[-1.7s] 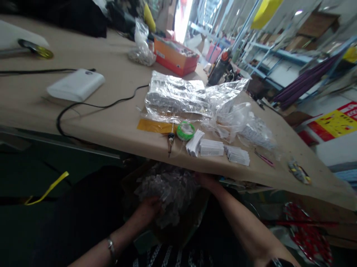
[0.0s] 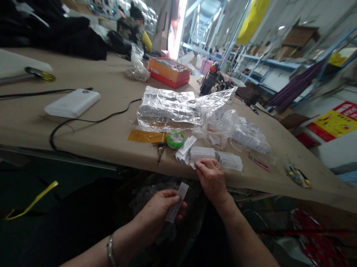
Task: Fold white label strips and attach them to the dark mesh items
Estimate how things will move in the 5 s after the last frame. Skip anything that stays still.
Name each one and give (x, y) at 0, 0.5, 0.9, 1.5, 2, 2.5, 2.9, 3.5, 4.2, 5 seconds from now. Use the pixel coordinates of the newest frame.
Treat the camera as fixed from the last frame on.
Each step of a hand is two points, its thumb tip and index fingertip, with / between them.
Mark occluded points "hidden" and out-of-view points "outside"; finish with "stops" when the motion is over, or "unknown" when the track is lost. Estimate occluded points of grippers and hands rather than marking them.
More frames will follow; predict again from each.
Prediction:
white label strip: (177, 202) (179, 202) (181, 198) (181, 199) (181, 200) (176, 201) (175, 203) (172, 217) (168, 217) (167, 216)
left hand: (182, 196)/(182, 198) (189, 189)/(191, 188) (188, 191)/(189, 192) (186, 193)/(187, 194) (187, 192)/(189, 195) (183, 193)/(186, 192) (181, 192)/(184, 195) (181, 206)/(184, 212) (179, 205)/(180, 214) (177, 202)/(177, 213)
right hand: (197, 168)/(194, 164) (190, 195)/(185, 197) (197, 200)/(194, 189) (230, 176)/(226, 172) (225, 177)/(221, 176) (180, 206)/(174, 209) (188, 197)/(189, 188) (176, 208)/(171, 193) (178, 201)/(173, 191) (178, 199)/(177, 187)

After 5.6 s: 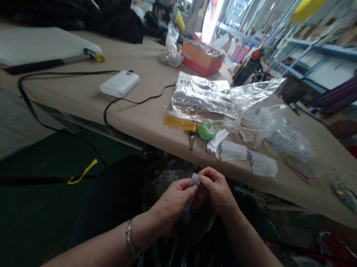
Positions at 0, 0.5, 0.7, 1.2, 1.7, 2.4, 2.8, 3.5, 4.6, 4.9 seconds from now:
white label strip: (194, 184) (188, 165) (187, 164) (187, 162) hidden hidden hidden hidden hidden hidden
white label strip: hidden hidden hidden hidden hidden hidden hidden (219, 142) (206, 190) (207, 189)
white label strip: hidden hidden hidden hidden hidden hidden hidden hidden (227, 160) (226, 177)
left hand: (204, 186)/(203, 194) (188, 160)/(190, 163) (187, 158)/(190, 161) (186, 155)/(189, 159) (183, 162)/(186, 165) (181, 169)/(184, 174) (186, 175)/(188, 181) (193, 180)/(194, 185) (214, 186)/(208, 185) (213, 184)/(214, 184)
right hand: (199, 177)/(201, 181) (191, 161)/(192, 164) (192, 159)/(192, 162) (192, 157)/(192, 159) (200, 162)/(200, 165) (214, 147)/(215, 138) (213, 146)/(212, 144) (224, 152)/(218, 150) (231, 165)/(227, 162) (229, 182)/(224, 183)

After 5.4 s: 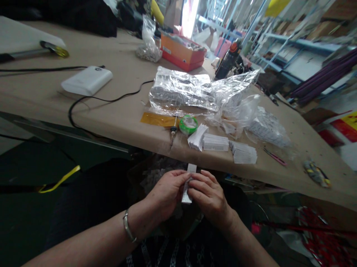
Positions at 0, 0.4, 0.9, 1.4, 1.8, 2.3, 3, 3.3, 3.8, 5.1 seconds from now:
white label strip: (189, 182) (188, 186) (189, 188) (183, 187) (182, 187) (183, 195) (178, 194) (178, 195) (180, 204) (173, 200)
left hand: (196, 176)/(195, 178) (192, 179)/(190, 178) (193, 178)/(195, 179) (192, 178)/(192, 177) (189, 176)/(190, 178) (195, 187)/(197, 191) (191, 184)/(190, 194) (193, 186)/(191, 194) (193, 196)/(191, 204) (186, 195)/(182, 203)
right hand: (192, 193)/(186, 195) (234, 168)/(244, 156) (237, 172)/(234, 167) (189, 193)/(181, 192) (189, 194)/(185, 186) (189, 180)/(191, 182) (189, 182)/(183, 173) (189, 184)/(184, 173) (194, 195)/(180, 186) (184, 193)/(174, 185)

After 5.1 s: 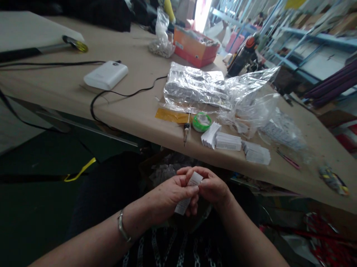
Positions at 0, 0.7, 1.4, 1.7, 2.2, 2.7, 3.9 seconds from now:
white label strip: (189, 194) (188, 183) (187, 174) (185, 175) (183, 165) (182, 155) hidden
left hand: (201, 189)/(197, 197) (201, 180)/(197, 189) (197, 177)/(195, 187) (196, 174)/(194, 185) (191, 169)/(193, 174) (181, 151)/(183, 155) (177, 154)/(181, 152)
right hand: (201, 188)/(189, 179) (198, 177)/(195, 166) (193, 176)/(188, 163) (192, 171)/(190, 167) (187, 161)/(188, 165) (186, 152)/(186, 155) (208, 157)/(205, 155)

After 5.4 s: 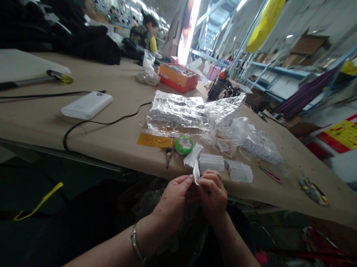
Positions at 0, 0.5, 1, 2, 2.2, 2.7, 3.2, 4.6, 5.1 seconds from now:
white label strip: (196, 171) (204, 140) (197, 149) (196, 176) (193, 191) (187, 202) (187, 209) (181, 219) (180, 209)
left hand: (198, 176)/(200, 181) (191, 188)/(191, 193) (188, 192)/(188, 197) (193, 184)/(197, 187) (197, 185)/(198, 188) (193, 193)/(195, 194) (198, 197)/(200, 198) (197, 198)/(198, 200) (191, 197)/(192, 198)
right hand: (201, 181)/(198, 184) (206, 147)/(206, 150) (199, 158)/(197, 157) (205, 189)/(202, 191) (198, 213)/(193, 211) (211, 179)/(206, 174) (195, 210)/(189, 213) (195, 213)/(187, 213) (184, 216)/(176, 217)

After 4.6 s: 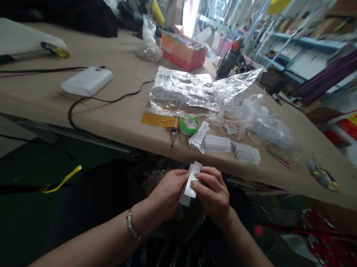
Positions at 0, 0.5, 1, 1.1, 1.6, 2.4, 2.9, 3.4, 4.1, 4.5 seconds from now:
white label strip: (185, 193) (184, 184) (185, 185) (186, 186) (184, 193) (182, 197) (179, 196) (174, 192) (168, 166) (169, 161)
left hand: (201, 175)/(202, 178) (195, 174)/(196, 175) (191, 174)/(195, 178) (193, 174)/(197, 180) (196, 182)/(194, 189) (196, 186)/(193, 194) (193, 184)/(192, 192) (187, 179)/(185, 190) (168, 162)/(172, 164) (166, 155)/(171, 161)
right hand: (199, 188)/(191, 188) (188, 190)/(181, 191) (200, 178)/(200, 173) (197, 174)/(197, 173) (191, 178)/(190, 172) (191, 184)/(186, 169) (188, 183)/(184, 171) (184, 176)/(184, 177) (172, 161)/(173, 164) (172, 157)/(172, 160)

